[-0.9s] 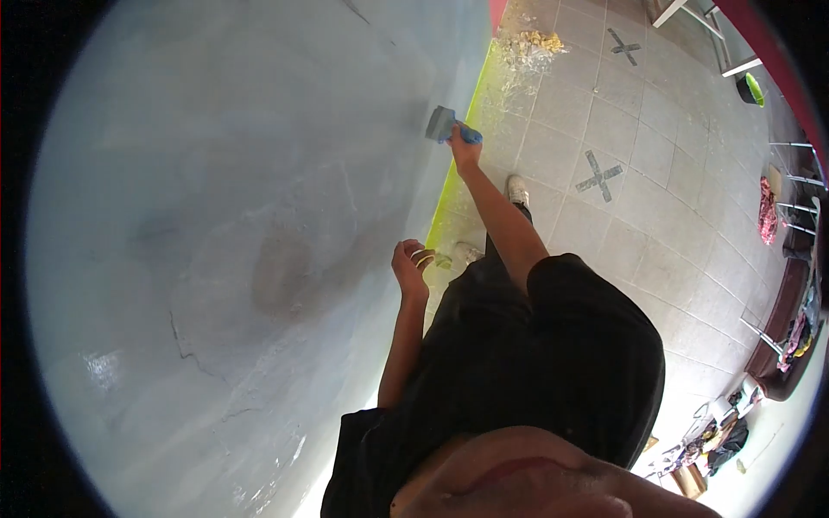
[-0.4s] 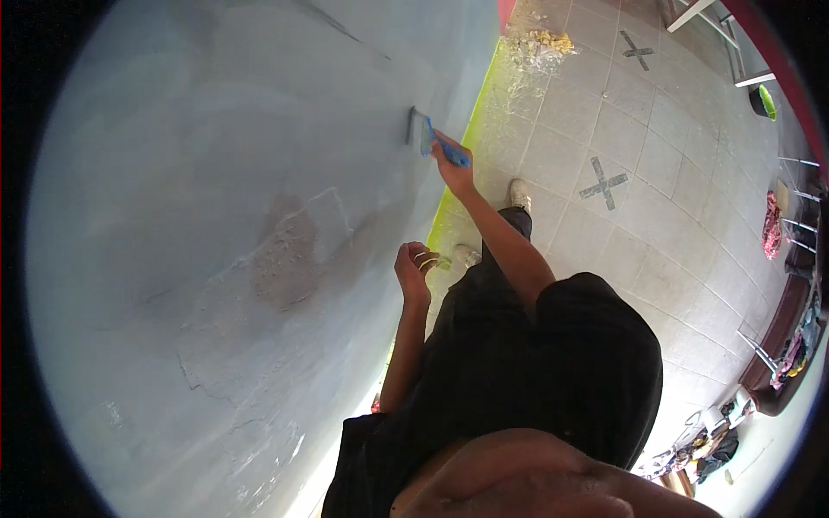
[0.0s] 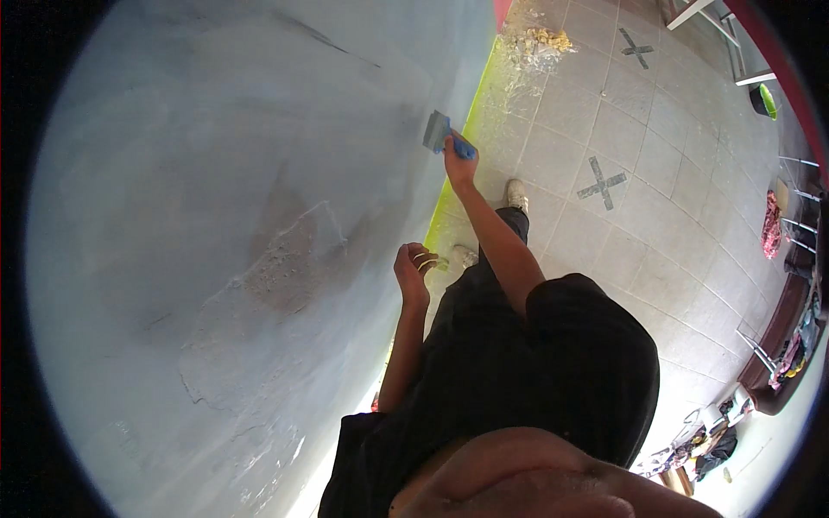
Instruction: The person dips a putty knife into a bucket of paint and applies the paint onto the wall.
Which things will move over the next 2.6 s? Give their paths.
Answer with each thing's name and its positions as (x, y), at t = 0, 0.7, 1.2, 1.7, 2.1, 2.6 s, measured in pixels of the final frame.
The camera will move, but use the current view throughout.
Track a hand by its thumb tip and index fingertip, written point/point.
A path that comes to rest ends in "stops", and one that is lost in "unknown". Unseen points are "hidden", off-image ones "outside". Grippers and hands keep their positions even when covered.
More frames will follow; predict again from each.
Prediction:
wide paintbrush with blue handle: (446, 136) (457, 131) (443, 71) (453, 55) (443, 19) (458, 49)
left hand: (405, 247)/(420, 249) (414, 214)/(431, 217) (420, 192)/(436, 193) (426, 164)/(444, 165) (428, 167)/(445, 167) (425, 161)/(443, 160)
right hand: (446, 137)/(447, 131) (464, 130)/(461, 125) (443, 68)/(441, 64) (454, 54)/(452, 51) (454, 20)/(446, 15) (455, 45)/(459, 44)

